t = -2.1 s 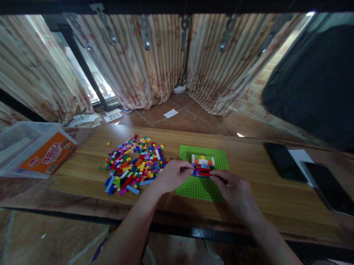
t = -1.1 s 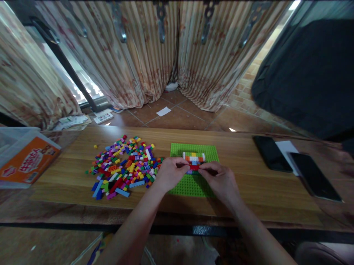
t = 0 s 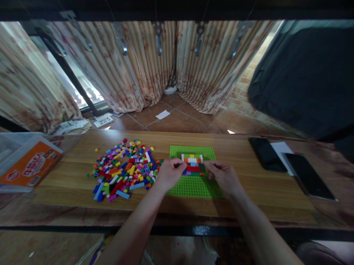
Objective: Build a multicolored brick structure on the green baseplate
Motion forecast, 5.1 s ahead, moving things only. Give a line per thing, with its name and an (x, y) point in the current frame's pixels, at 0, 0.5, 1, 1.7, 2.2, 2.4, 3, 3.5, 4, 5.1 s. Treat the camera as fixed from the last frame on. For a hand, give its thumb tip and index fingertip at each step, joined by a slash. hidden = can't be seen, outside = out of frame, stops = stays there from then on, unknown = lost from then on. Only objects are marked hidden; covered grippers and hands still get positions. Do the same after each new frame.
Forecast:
small orange brick: hidden hidden (159, 170) (159, 170) (159, 170) (160, 172) (173, 166) (199, 164) (198, 165) (202, 169)
left hand: (186, 165)/(189, 169) (170, 155)/(173, 159) (145, 150)/(149, 152) (136, 150)/(140, 155) (134, 151)/(138, 157) (136, 152)/(141, 154) (140, 153)/(145, 155) (148, 152)/(152, 154) (149, 152)/(153, 154) (151, 153)/(155, 155)
right hand: (204, 162)/(204, 168) (209, 157)/(209, 164) (181, 171)/(180, 171) (159, 182)/(155, 181) (164, 174)/(160, 172) (162, 175)/(158, 170) (173, 167)/(173, 161) (199, 164)/(197, 163) (199, 163)/(196, 163) (202, 168)/(202, 168)

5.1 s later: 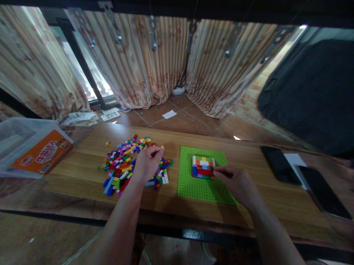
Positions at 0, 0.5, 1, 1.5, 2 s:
left hand: (163, 151)/(166, 153) (165, 153)/(168, 156) (167, 155)/(170, 157) (164, 154)/(167, 155) (146, 149)/(148, 154)
right hand: (214, 171)/(212, 171) (214, 171)/(211, 170) (212, 170)/(212, 173) (223, 164)/(219, 170) (209, 171)/(214, 178)

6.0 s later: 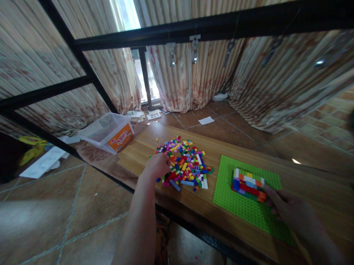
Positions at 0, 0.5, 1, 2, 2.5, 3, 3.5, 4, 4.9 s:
small lime green brick: hidden hidden (168, 172) (231, 177) (235, 177) (235, 177) (232, 172) (223, 174) (229, 178)
small black brick: hidden hidden (165, 171) (239, 178) (241, 178) (242, 179) (250, 176) (269, 177) (242, 177)
left hand: (167, 170)/(170, 169) (166, 172)/(169, 169) (164, 177)/(170, 172) (239, 187)/(241, 178) (240, 183)/(238, 176) (243, 184)/(239, 176) (238, 174)/(236, 168) (222, 174)/(227, 173) (228, 180)/(235, 175)

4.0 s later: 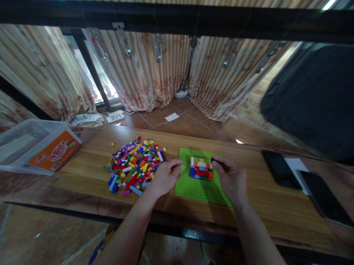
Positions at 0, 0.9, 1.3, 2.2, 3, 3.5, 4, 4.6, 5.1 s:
small lime green brick: (182, 167) (187, 169) hidden hidden hidden hidden (171, 169) stops
small black brick: (212, 160) (196, 165) (196, 166) (197, 169) hidden hidden hidden (197, 168) (197, 168)
left hand: (179, 167)/(185, 165) (185, 172)/(191, 166) (192, 177)/(196, 168) (190, 179)/(195, 169) (192, 179)/(195, 168) (192, 179)/(196, 168) (192, 182)/(196, 170) (149, 165)/(154, 164) (153, 168)/(157, 167)
right hand: (212, 162)/(210, 158) (201, 168)/(192, 162) (201, 168)/(193, 160) (210, 173)/(198, 169) (208, 176)/(198, 170) (208, 177)/(196, 167) (207, 179)/(196, 167) (215, 168)/(209, 164) (225, 164)/(221, 160)

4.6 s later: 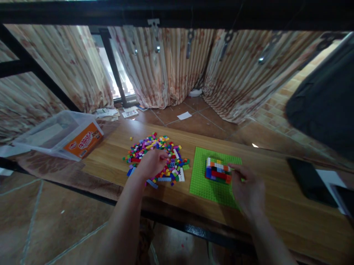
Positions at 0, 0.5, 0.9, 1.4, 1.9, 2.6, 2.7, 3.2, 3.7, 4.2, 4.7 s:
small light purple brick: hidden hidden hidden hidden hidden hidden (177, 156) (214, 168) (231, 168) (225, 169) (225, 169)
left hand: (165, 160)/(170, 160) (169, 164)/(172, 163) (171, 166)/(173, 164) (175, 159)/(173, 162) (167, 159)/(170, 158) (175, 158)/(178, 159) (176, 158)/(178, 158) (216, 169)/(214, 168) (210, 169)/(210, 165) (214, 177)/(213, 167) (214, 176)/(213, 168)
right hand: (234, 170)/(227, 166) (247, 167)/(241, 163) (245, 168)/(239, 164) (246, 167)/(240, 164) (242, 168)/(236, 164) (242, 168)/(234, 165) (241, 168)/(234, 165) (215, 174)/(213, 167) (232, 171)/(229, 168) (226, 171)/(222, 168) (227, 170)/(221, 168)

